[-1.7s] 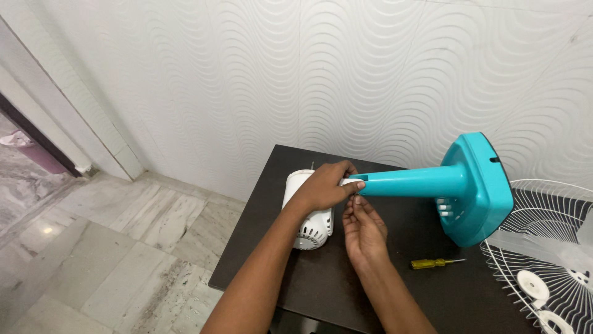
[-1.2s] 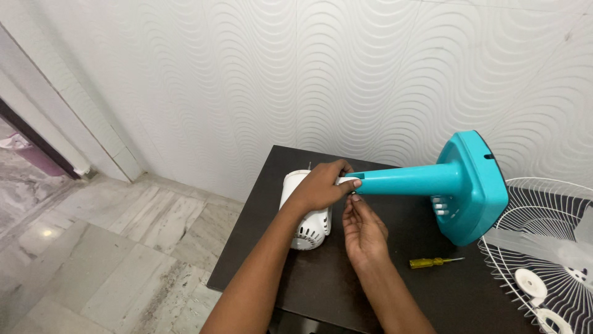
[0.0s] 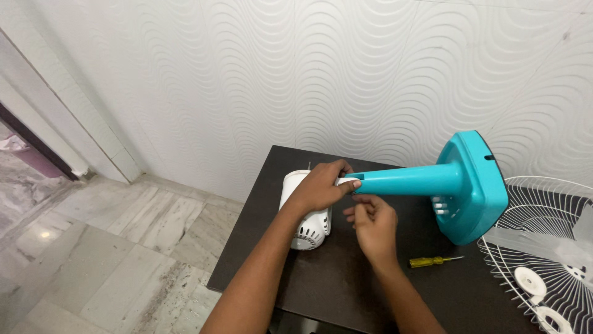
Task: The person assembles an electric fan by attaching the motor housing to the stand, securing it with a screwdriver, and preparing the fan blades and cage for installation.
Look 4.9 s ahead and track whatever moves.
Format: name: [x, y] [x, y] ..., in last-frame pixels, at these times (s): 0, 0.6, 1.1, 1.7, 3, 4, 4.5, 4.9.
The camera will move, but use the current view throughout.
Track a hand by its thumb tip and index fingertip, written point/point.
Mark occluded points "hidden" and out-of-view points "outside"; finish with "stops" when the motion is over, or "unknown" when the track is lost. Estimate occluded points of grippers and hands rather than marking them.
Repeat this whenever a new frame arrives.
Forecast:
teal fan stand with white motor housing: [414, 181] [415, 180] [415, 181] [414, 182] [410, 205] [387, 212] stops
yellow-handled screwdriver: [433, 261] [433, 261] [433, 261] [433, 261] [418, 261] [366, 176] [358, 178] [353, 185]
left hand: [360, 184]/[349, 174] [360, 184]/[349, 176] [360, 184]/[349, 176] [361, 185]/[349, 175] [348, 224]/[350, 194] [353, 193]/[356, 166] [351, 193]/[356, 170] [360, 198]/[357, 178]
right hand: [359, 206]/[354, 199] [357, 207]/[353, 196] [357, 206]/[354, 195] [366, 214]/[366, 208] [437, 272]/[418, 247] [364, 178]/[369, 153] [357, 180]/[357, 158] [349, 173]/[352, 165]

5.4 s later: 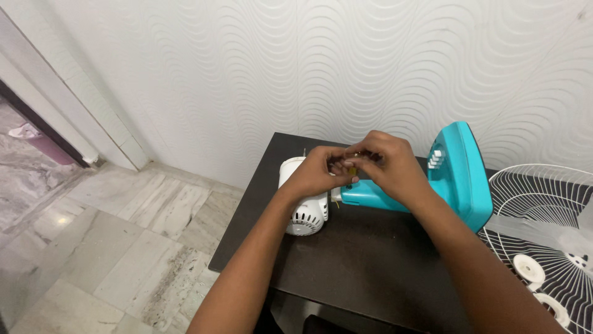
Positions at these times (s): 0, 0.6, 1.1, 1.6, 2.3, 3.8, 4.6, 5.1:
left hand: [358, 182]/[358, 166] [358, 180]/[361, 164] [356, 176]/[360, 159] [355, 177]/[361, 155] [356, 183]/[357, 161] [355, 181]/[358, 154] [357, 187]/[360, 166] [352, 187]/[359, 161]

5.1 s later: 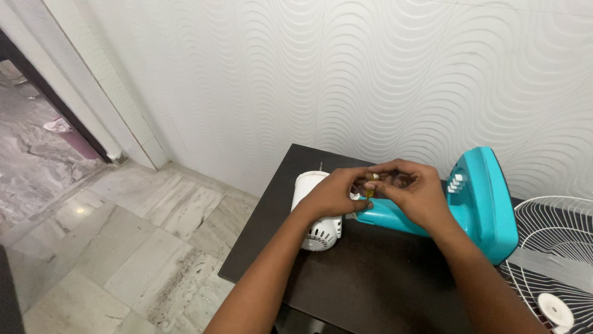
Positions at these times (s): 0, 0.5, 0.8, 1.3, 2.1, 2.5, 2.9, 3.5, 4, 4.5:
yellow-handled screwdriver: [370, 192] [384, 185] [394, 191] [394, 190] [380, 183] [378, 184] [379, 186] [378, 187] [374, 185] [373, 184]
left hand: [371, 206]/[379, 180] [371, 245]/[372, 232] [369, 237]/[370, 216] [367, 236]/[366, 212] stops
right hand: [373, 184]/[371, 171] [374, 212]/[379, 185] [375, 231]/[374, 194] [374, 229]/[377, 194] [372, 183]/[370, 161] [373, 182]/[368, 162] [372, 181]/[371, 160] [372, 184]/[370, 162] [370, 177]/[378, 167] [373, 174]/[375, 164]

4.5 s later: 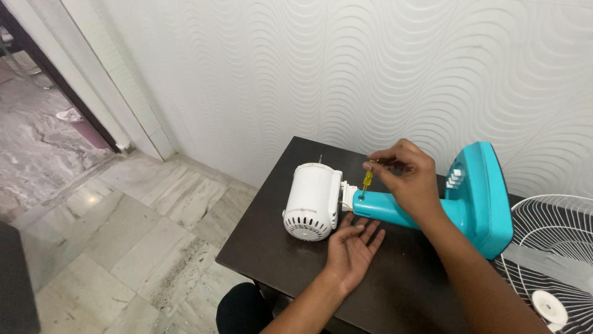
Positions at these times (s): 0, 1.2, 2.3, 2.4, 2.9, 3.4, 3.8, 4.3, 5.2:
left hand: [360, 229]/[359, 207] [361, 228]/[358, 208] [361, 227]/[357, 208] [360, 228]/[359, 207] [361, 229]/[361, 207] [362, 229]/[362, 207] [362, 229]/[361, 206] [366, 233]/[363, 209] [373, 180]/[365, 167]
right hand: [368, 167]/[370, 157] [362, 168]/[365, 157] [365, 170]/[359, 158] [361, 172]/[360, 160] [361, 172]/[364, 161] [366, 167]/[370, 160] [367, 171]/[368, 158] [362, 173]/[366, 162] [381, 167]/[381, 157]

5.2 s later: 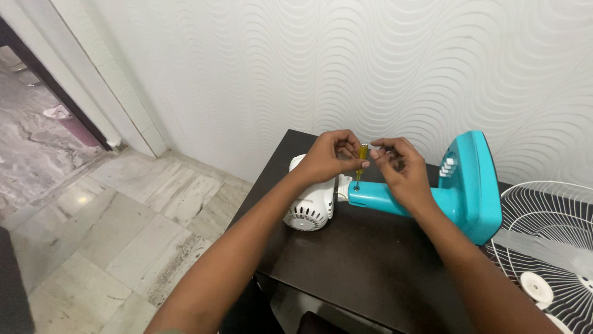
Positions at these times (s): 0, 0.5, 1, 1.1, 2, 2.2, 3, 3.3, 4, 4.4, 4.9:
left hand: [366, 167]/[358, 155] [363, 162]/[371, 140] [364, 171]/[361, 157] [364, 170]/[362, 156] [358, 173]/[370, 149] [366, 178]/[358, 167] [361, 172]/[372, 142] [362, 170]/[374, 139] [353, 211]/[358, 180] [356, 211]/[349, 183] [355, 212]/[351, 186]
right hand: [373, 154]/[373, 145] [365, 158]/[360, 169] [378, 149]/[361, 162] [379, 148]/[361, 163] [380, 151]/[366, 158] [380, 171]/[365, 158] [382, 154]/[378, 135] [373, 156]/[361, 145] [364, 151]/[381, 159] [365, 160]/[369, 146] [358, 155]/[375, 159]

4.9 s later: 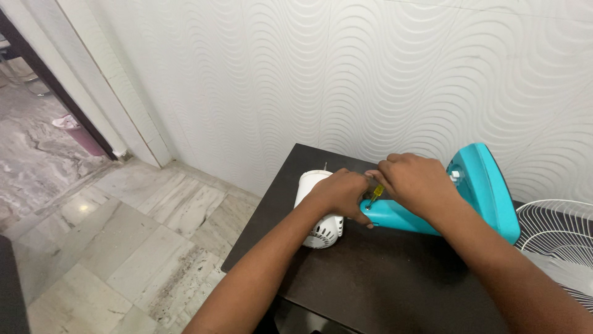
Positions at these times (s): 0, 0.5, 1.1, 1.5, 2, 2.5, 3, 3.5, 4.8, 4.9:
left hand: [366, 231]/[361, 204] [366, 230]/[360, 201] [367, 229]/[359, 202] [366, 231]/[364, 200] [383, 220]/[379, 186] [381, 206]/[381, 192] stops
right hand: [370, 174]/[387, 178] [369, 180]/[385, 173] [380, 179]/[374, 165] [376, 181]/[393, 178] [369, 175]/[393, 186] [368, 181]/[399, 187] [385, 184]/[385, 179] [376, 183]/[392, 180] [370, 186]/[383, 183] [370, 182]/[389, 181]

